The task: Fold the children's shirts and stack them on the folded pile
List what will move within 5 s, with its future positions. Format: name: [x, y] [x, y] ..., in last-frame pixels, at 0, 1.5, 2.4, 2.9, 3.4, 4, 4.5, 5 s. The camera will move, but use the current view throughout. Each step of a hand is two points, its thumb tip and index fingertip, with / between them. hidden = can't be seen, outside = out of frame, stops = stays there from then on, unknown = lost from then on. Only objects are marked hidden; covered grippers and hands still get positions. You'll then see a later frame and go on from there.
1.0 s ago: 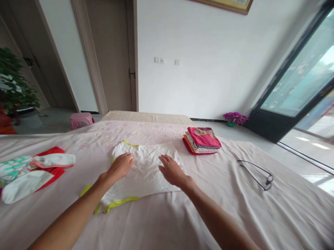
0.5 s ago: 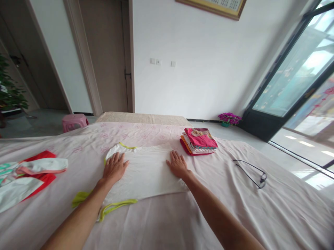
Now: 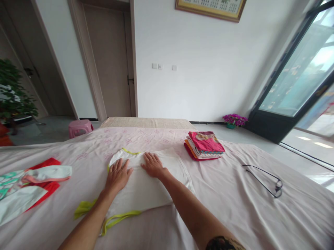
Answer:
left hand: [131, 169]/[127, 160] [135, 187]/[134, 173] [103, 225]/[115, 202] [85, 236]/[96, 232] [79, 236]/[89, 238] [119, 203]/[121, 207] [131, 198]/[131, 182] [131, 197]/[131, 182]
right hand: [142, 164]/[145, 155] [177, 171]/[182, 162] [177, 171]/[181, 162] [178, 171]/[181, 162] [178, 171]/[180, 163] [178, 171]/[181, 163] [178, 171]/[180, 163] [156, 191]/[157, 176]

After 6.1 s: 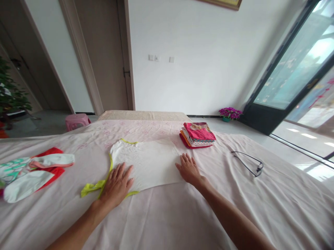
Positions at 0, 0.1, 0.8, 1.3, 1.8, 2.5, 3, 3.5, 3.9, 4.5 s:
white children's shirt with yellow-green trim: [147, 165] [147, 165] [147, 165] [147, 165] [137, 169] [141, 166] [144, 166] [148, 164] [143, 163] [143, 161]
left hand: [131, 179]/[133, 167] [132, 179]/[135, 168] [127, 153]/[125, 145] [94, 181]/[104, 175] [99, 193]/[104, 193] [115, 189]/[124, 175] [106, 186]/[117, 182] [106, 185]/[113, 183] [107, 172]/[109, 171] [110, 168]/[109, 161]
right hand: [176, 164]/[179, 156] [167, 162]/[169, 154] [146, 165]/[147, 155] [146, 165]/[146, 155] [146, 165]/[147, 155] [146, 165]/[147, 156] [171, 181]/[166, 177] [187, 179]/[182, 181] [181, 163]/[176, 163] [173, 151]/[173, 147]

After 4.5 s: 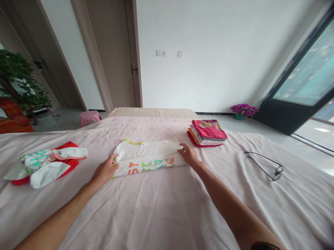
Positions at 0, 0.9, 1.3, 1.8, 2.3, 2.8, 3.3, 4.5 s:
white children's shirt with yellow-green trim: [150, 158] [151, 166] stops
left hand: [118, 163]/[118, 156] [114, 186]/[119, 180] [145, 178]/[149, 166] [134, 179]/[138, 166] [146, 173]/[146, 161] [120, 149]/[118, 148] [123, 152]/[125, 149] [124, 153]/[124, 150]
right hand: [180, 149]/[180, 145] [192, 163]/[190, 157] [152, 180]/[153, 164] [181, 167]/[181, 156] [161, 167]/[161, 156] [169, 160]/[170, 151] [169, 161]/[170, 151] [174, 144]/[172, 142]

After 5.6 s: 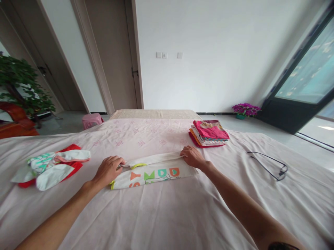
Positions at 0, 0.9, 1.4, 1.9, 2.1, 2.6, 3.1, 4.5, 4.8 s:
left hand: [121, 167]/[124, 165] [141, 161]/[146, 158] [152, 174]/[153, 161] [139, 176]/[137, 163] [136, 176]/[135, 164] [140, 169]/[145, 166] [138, 171]/[145, 166] [124, 181]/[127, 175] [124, 186]/[127, 182]
right hand: [187, 156]/[181, 156] [175, 154]/[170, 150] [172, 161]/[173, 152] [175, 160]/[176, 151] [179, 160]/[180, 151] [191, 160]/[186, 153] [194, 162]/[191, 159] [190, 166]/[189, 161] [192, 168]/[189, 160]

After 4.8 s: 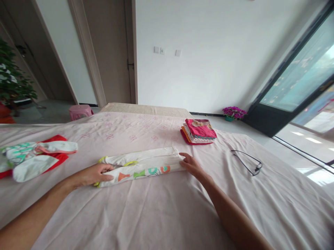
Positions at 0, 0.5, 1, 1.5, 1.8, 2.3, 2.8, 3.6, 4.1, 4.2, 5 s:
left hand: [113, 177]/[116, 174] [118, 169]/[115, 172] [119, 167]/[118, 169] [120, 166]/[121, 164] [114, 166]/[121, 162] [118, 161]/[121, 160] [116, 164]/[120, 164] [144, 163]/[145, 154] [135, 168]/[135, 157] [133, 169]/[134, 157] [134, 171]/[138, 162]
right hand: [181, 162]/[179, 155] [178, 159]/[178, 152] [179, 157]/[177, 149] [174, 159]/[170, 155] [178, 154]/[174, 153] [174, 153]/[172, 153] [173, 154]/[173, 155] [160, 160]/[163, 150] [172, 156]/[174, 149] [173, 153]/[174, 149] [172, 153]/[173, 152]

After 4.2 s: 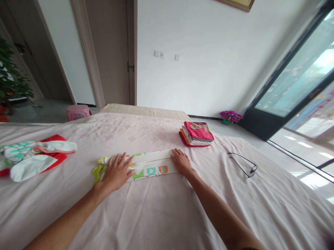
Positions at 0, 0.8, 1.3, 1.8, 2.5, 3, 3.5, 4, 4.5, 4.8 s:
white children's shirt with yellow-green trim: [144, 165] [142, 166] [133, 167] [133, 168] [133, 168] [131, 167] [154, 163] [138, 165] stops
left hand: [133, 170]/[133, 158] [133, 172]/[138, 163] [123, 167]/[130, 159] [125, 166]/[134, 162] [144, 165]/[145, 157] [145, 169]/[143, 157] unknown
right hand: [172, 155]/[173, 151] [171, 154]/[172, 154] [144, 156]/[144, 152] [148, 156]/[144, 153] [155, 157]/[154, 148] [151, 160]/[152, 159] [162, 149]/[161, 148] [140, 153]/[140, 146] [147, 177]/[143, 166] [144, 178]/[141, 166]

